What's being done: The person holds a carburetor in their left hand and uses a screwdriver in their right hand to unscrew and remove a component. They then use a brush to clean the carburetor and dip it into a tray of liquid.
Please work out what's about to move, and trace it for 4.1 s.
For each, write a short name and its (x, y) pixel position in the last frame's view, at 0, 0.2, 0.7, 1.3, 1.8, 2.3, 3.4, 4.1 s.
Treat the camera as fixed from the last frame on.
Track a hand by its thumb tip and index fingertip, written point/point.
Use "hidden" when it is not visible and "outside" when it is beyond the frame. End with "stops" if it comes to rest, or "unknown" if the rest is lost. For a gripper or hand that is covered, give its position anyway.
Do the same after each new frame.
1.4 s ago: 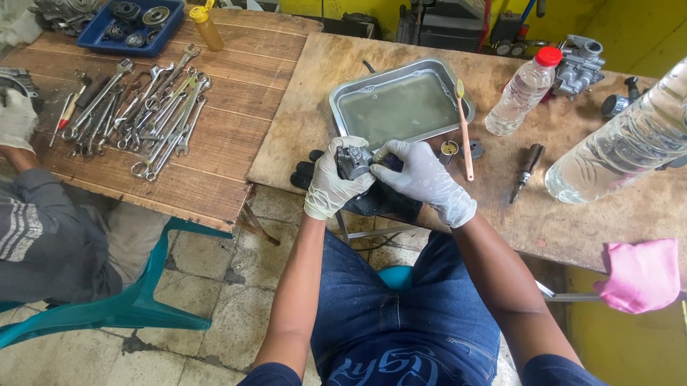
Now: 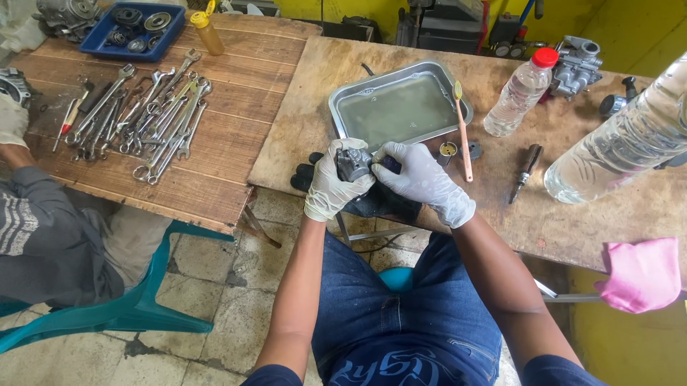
purple-handled screwdriver with red collar: (391, 164) (391, 165) (409, 145) (399, 127) (378, 126) (371, 126) hidden (432, 138)
left hand: (376, 176)/(363, 143) (375, 177)/(361, 143) (376, 177)/(362, 145) (375, 178)/(363, 146) (375, 178)/(361, 147) (375, 180)/(360, 148) (371, 177)/(351, 141) (373, 187)/(346, 139)
right hand: (375, 172)/(376, 164) (376, 170)/(377, 163) (397, 148)/(393, 139) (413, 92)/(414, 78) (356, 116)/(360, 83) (373, 99)/(359, 72) (355, 177)/(339, 144) (346, 172)/(339, 153)

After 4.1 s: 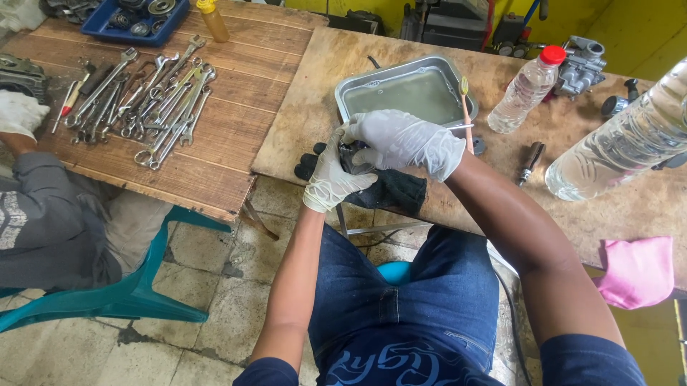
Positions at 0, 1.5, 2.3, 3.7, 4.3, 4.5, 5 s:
purple-handled screwdriver with red collar: (438, 131) (390, 168) (407, 190) (379, 185) (380, 183) (379, 184) (393, 191)
left hand: (376, 178)/(351, 129) (371, 176)/(351, 135) (368, 172)/(345, 139) (376, 165)/(352, 141) (373, 164)/(350, 138) (374, 167)/(352, 139) (370, 174)/(348, 134)
right hand: (351, 162)/(344, 143) (415, 178)/(425, 188) (432, 197)/(440, 205) (390, 204)/(383, 185) (386, 200)/(383, 183) (385, 201)/(383, 182) (399, 208)/(400, 189)

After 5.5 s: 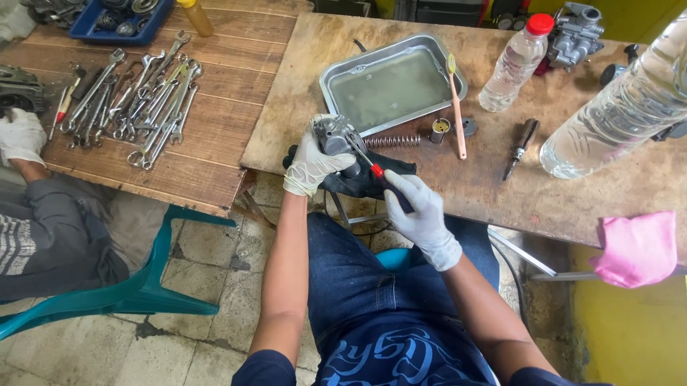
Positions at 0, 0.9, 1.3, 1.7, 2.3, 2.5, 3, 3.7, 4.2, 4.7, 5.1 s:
small dark grey metal carburetor: (338, 137) (335, 135) (331, 134) (328, 138) (337, 142) (335, 142) (346, 147) (350, 159) (351, 161) (343, 165) (341, 163)
purple-handled screwdriver with red collar: (380, 174) (416, 163) (400, 174) (382, 161) (412, 126) (411, 149) (426, 98) (352, 123) (329, 128) (317, 125) (304, 140)
left hand: (357, 164)/(338, 124) (358, 158)/(333, 126) (360, 152)/(334, 120) (359, 151)/(334, 122) (356, 160)/(334, 129) (356, 158)/(334, 129) (367, 166)/(340, 125) (371, 173)/(341, 128) (355, 167)/(366, 143) (370, 176)/(342, 136) (366, 172)/(346, 138)
right hand: (389, 190)/(386, 172) (386, 169)/(408, 151) (367, 164)/(386, 157) (359, 154)/(365, 140) (396, 138)/(396, 113) (406, 159)/(399, 127) (402, 103)/(403, 91) (336, 127)/(339, 107) (312, 140)/(311, 118) (304, 137)/(326, 69) (304, 117)/(302, 106)

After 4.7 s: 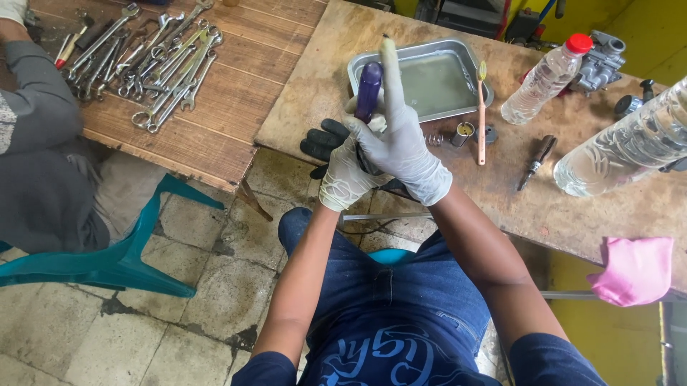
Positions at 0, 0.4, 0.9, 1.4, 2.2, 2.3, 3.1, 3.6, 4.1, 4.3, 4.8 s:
small dark grey metal carburetor: (368, 157) (366, 154) hidden hidden (360, 150) (361, 151) (373, 145) (371, 143) (369, 141) (367, 147) (372, 162)
purple-handled screwdriver with red collar: (365, 107) (364, 117) hidden hidden (332, 104) (328, 101) (345, 57) (334, 41) (340, 33) (336, 48) (346, 51)
left hand: (394, 171)/(372, 127) (391, 167)/(375, 130) (341, 187)/(335, 162) (374, 154)/(374, 138) (388, 160)/(369, 127) (390, 160)/(373, 127) (391, 163)/(379, 128) (386, 157)/(381, 127) (383, 148)/(383, 118) (381, 146)/(380, 117) (341, 181)/(340, 155)
right hand: (345, 119)/(390, 50) (367, 94)/(371, 81) (343, 71)/(335, 90) (324, 66)/(331, 107) (319, 55)/(324, 92) (311, 48)/(317, 83) (349, 17)/(336, 38) (331, 0)/(329, 35) outside/(339, 43) (317, 14)/(339, 53) (309, 4)/(337, 55)

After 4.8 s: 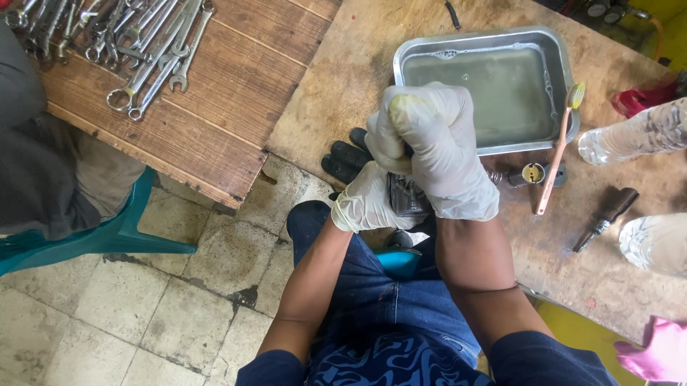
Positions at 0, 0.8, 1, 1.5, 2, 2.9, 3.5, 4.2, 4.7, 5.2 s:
small dark grey metal carburetor: (407, 193) (407, 190) (412, 197) (421, 190) (414, 192) (423, 194) (426, 200) (427, 197) stops
purple-handled screwdriver with red collar: (430, 150) (453, 166) (461, 171) (435, 180) (449, 216) (438, 192) (427, 229) (436, 236) (434, 246) (439, 253)
left hand: (367, 209)/(370, 178) (359, 220)/(362, 185) (416, 198)/(422, 156) (431, 206)/(436, 161) (432, 214)/(429, 195) (430, 184)/(446, 173) (437, 223)/(452, 174) (436, 225)/(448, 177) (434, 222)/(440, 174) (433, 222)/(443, 171)
right hand: (392, 100)/(414, 153) (413, 128)/(427, 175) (436, 129)/(434, 175) (442, 137)/(442, 121) (505, 159)/(459, 168) (463, 110)/(465, 139) (433, 200)/(441, 155) (467, 209)/(450, 157) (431, 226)/(446, 182) (467, 239)/(463, 184)

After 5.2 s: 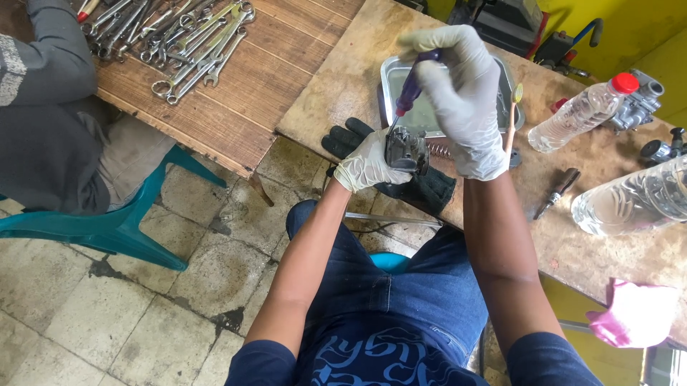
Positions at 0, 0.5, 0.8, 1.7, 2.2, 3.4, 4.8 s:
purple-handled screwdriver with red collar: (407, 98) (409, 98) (408, 99) (411, 95) (413, 96) (453, 247) (445, 209)
left hand: (413, 174)/(420, 134) (414, 176)/(419, 128) (416, 174)/(422, 136) (416, 174)/(418, 133) (414, 173)/(414, 131) (414, 177)/(410, 132) (427, 172)/(415, 140)
right hand: (420, 65)/(419, 47) (425, 64)/(420, 23) (397, 71)/(410, 55) (421, 60)/(422, 26) (416, 75)/(428, 24) (435, 238)/(447, 207) (425, 182)/(426, 173)

